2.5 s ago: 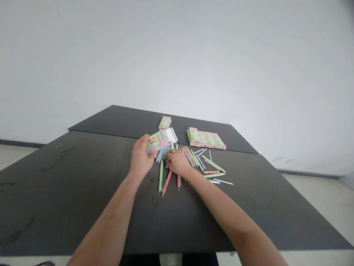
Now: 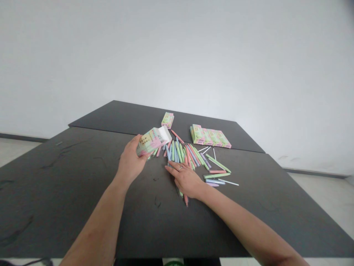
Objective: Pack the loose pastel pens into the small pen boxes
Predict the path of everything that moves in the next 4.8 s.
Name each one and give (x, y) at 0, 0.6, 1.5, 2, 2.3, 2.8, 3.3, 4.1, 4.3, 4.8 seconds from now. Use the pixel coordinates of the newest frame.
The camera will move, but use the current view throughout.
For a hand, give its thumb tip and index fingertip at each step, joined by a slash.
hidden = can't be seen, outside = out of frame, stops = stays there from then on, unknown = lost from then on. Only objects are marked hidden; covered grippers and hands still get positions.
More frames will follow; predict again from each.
pastel pen box: (151, 141) (160, 145) (163, 148) (167, 152) (171, 156) (173, 158) (177, 162) stops
green pen: (177, 183) (177, 180) (181, 176) (197, 156) (201, 155) (202, 162) (201, 164) (197, 163) (197, 164) hidden
pink pen: (184, 192) (193, 190) stops
left hand: (147, 152)/(142, 135) (154, 157)/(152, 139) (157, 158)/(156, 141) (160, 160)/(161, 143) (164, 162)/(167, 146) (164, 162)/(170, 148) (166, 165)/(174, 152) (168, 166)/(176, 152) stops
right hand: (176, 179)/(165, 168) (189, 162)/(183, 159) (182, 182)/(187, 184) (204, 162)/(203, 166) (213, 163)/(209, 162) (209, 167)/(204, 164) (204, 167)/(203, 164) (202, 166)/(200, 163) (199, 167)/(197, 163) (199, 166)/(196, 165)

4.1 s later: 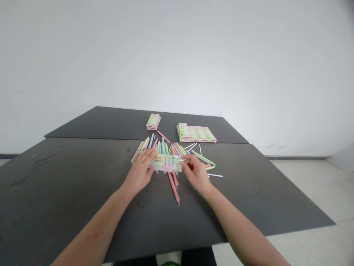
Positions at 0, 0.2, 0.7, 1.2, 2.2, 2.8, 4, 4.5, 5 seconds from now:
pastel pen box: (161, 163) (162, 163) (162, 163) (162, 161) (157, 154) stops
green pen: hidden hidden hidden hidden (181, 158) (184, 152) (192, 147) (186, 153) (186, 155)
left hand: (150, 167)/(158, 152) (151, 168)/(160, 154) (152, 168)/(160, 154) (152, 165)/(157, 151) (149, 162)/(151, 146) stops
right hand: (182, 163)/(181, 160) (179, 164)/(178, 160) (180, 163)/(178, 162) (187, 160)/(181, 158) (180, 165)/(183, 167) (188, 162)/(188, 165) (203, 149)/(202, 146) (206, 154)/(204, 152) (203, 157)/(201, 154)

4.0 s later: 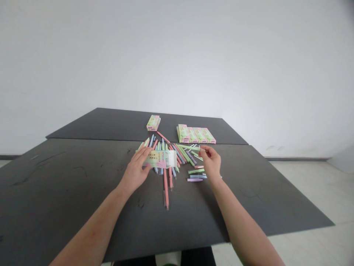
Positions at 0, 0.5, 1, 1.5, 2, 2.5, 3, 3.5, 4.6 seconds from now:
green pen: (190, 148) (184, 154) (184, 155) (183, 153) (183, 152) (182, 155) (178, 156) (177, 158) (175, 161)
right hand: (201, 150)/(200, 147) (203, 155)/(202, 153) (200, 157)/(199, 155) (199, 158)/(197, 154) (199, 158)/(198, 153) (197, 161)/(196, 157) (189, 161)/(189, 155) (181, 162)/(184, 160) (180, 167)/(175, 161)

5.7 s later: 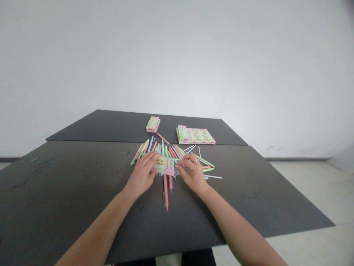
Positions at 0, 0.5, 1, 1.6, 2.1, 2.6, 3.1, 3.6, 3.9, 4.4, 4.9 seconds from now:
left hand: (153, 169)/(161, 154) (152, 168)/(158, 153) (154, 168)/(158, 153) (154, 168)/(158, 153) (155, 169)/(159, 154) (158, 169)/(161, 154) (158, 170)/(162, 155) (159, 171)/(163, 156) (160, 171)/(163, 156) (159, 171)/(163, 157) (157, 169)/(159, 155)
right hand: (179, 165)/(177, 164) (183, 167)/(177, 164) (178, 167)/(175, 167) (178, 169)/(179, 157) (178, 168)/(174, 158) (188, 159)/(179, 153) (181, 160)/(175, 164) (180, 161)/(175, 162) (181, 160)/(174, 156) (176, 166)/(180, 150) (180, 165)/(176, 153)

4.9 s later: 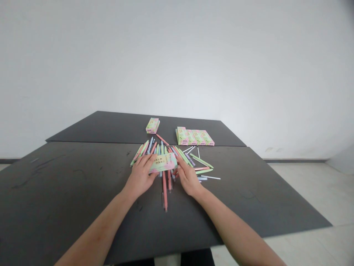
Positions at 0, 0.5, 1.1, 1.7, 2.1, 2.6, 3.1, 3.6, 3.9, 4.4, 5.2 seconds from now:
pastel pen box: (163, 163) (163, 162) (162, 161) (161, 162) (160, 160) (160, 160) (167, 161) (170, 160) (187, 141) (196, 131) (191, 135)
left hand: (155, 170)/(158, 156) (156, 170)/(158, 156) (156, 169)/(156, 155) (155, 169)/(157, 156) (155, 168)/(156, 154) (156, 168)/(156, 154) (161, 172)/(158, 153) (166, 175)/(162, 157) (157, 166)/(157, 153) (150, 163)/(155, 155) (150, 163)/(155, 156)
right hand: (178, 167)/(174, 154) (177, 167)/(174, 152) (176, 169)/(174, 154) (174, 172)/(171, 156) (174, 169)/(173, 153) (173, 169)/(172, 154) (177, 161)/(177, 159) (171, 161)/(172, 162) (191, 138)/(191, 141) (198, 128)/(198, 132) (195, 132)/(195, 136)

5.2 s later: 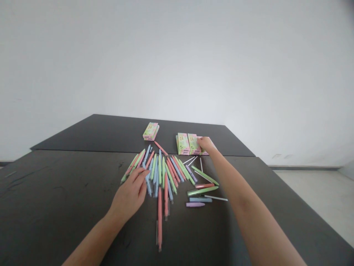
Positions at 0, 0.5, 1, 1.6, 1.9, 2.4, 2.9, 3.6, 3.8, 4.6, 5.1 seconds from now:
pastel pen box: (151, 129) (151, 129) (149, 130) (152, 130) (162, 130) (164, 140) (163, 140) (158, 184) (159, 183) (149, 169) (148, 171)
pastel pen box: (151, 134) (151, 134) (151, 134) (151, 134) (158, 132) (158, 141) (162, 143) stops
left hand: (144, 181)/(150, 172) (144, 184)/(151, 175) (137, 188)/(147, 176) (137, 189)/(146, 177) (138, 187)/(147, 177) (138, 186)/(147, 177) (142, 182)/(147, 173) (160, 192)/(162, 165) (163, 192)/(163, 164) (142, 180)/(141, 161) (141, 180)/(142, 162)
right hand: (198, 139)/(198, 144) (181, 131)/(181, 131) (140, 133)/(155, 126) (146, 138)/(154, 129) (156, 139)/(163, 130) (156, 150)/(165, 139) (160, 156)/(168, 139) (151, 215)/(169, 174) (148, 218)/(161, 176) (180, 177)/(180, 177) (185, 177)/(185, 177)

